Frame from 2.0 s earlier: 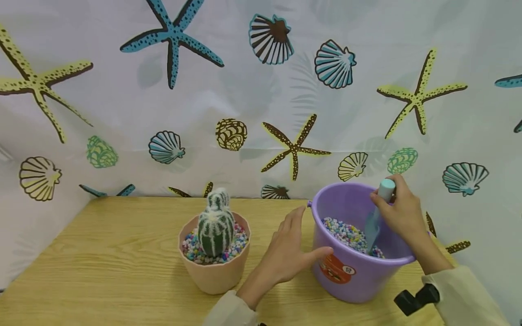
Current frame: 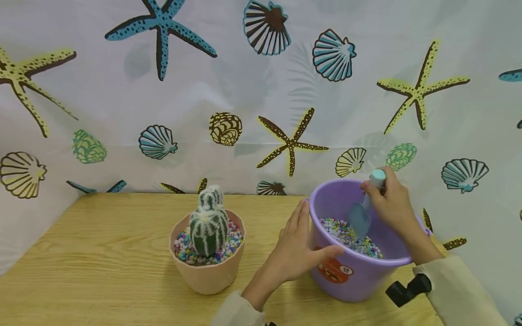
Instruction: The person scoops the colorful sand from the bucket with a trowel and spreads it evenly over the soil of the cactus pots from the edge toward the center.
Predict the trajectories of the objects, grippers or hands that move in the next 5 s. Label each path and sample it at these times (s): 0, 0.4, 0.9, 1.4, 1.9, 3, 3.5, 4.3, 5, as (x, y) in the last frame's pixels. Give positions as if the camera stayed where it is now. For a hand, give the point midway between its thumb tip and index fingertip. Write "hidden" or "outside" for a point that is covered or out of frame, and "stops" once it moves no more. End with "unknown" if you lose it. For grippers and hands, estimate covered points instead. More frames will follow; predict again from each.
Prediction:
light blue plastic trowel: (366, 202) (356, 207) (364, 210) (371, 207) (373, 201) (368, 199) (361, 202) (328, 207) (303, 207)
left hand: (305, 213) (305, 213) (307, 212) (305, 213) (304, 212) (294, 218) (283, 224) (252, 248) (185, 235)
right hand: (342, 177) (341, 179) (365, 178) (374, 181) (381, 180) (383, 182) (376, 184) (347, 188) (324, 186)

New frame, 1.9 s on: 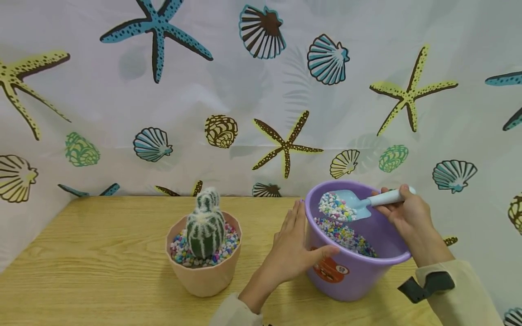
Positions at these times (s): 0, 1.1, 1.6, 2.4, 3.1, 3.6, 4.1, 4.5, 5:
light blue plastic trowel: (367, 202) (363, 200) (355, 202) (323, 208) (298, 208) (288, 208) (279, 210) (271, 216) (267, 219)
left hand: (300, 213) (290, 219) (279, 225) (248, 249) (181, 238) (183, 233) (183, 236) (181, 237) (192, 238)
right hand: (375, 181) (376, 183) (370, 185) (342, 189) (320, 187) (306, 185) (294, 182) (279, 187) (270, 187)

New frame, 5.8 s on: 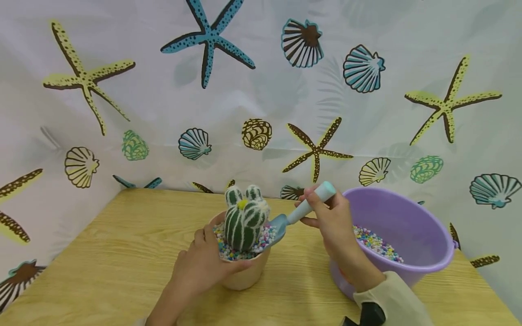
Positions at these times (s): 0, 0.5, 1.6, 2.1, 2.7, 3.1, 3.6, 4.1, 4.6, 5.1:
light blue plastic trowel: (293, 217) (292, 217) (299, 209) (291, 216) (293, 213) (324, 207) (393, 198) (419, 209) (413, 224) (410, 226)
right hand: (288, 189) (286, 189) (294, 181) (283, 188) (287, 186) (323, 179) (399, 171) (419, 181) (404, 194) (401, 199)

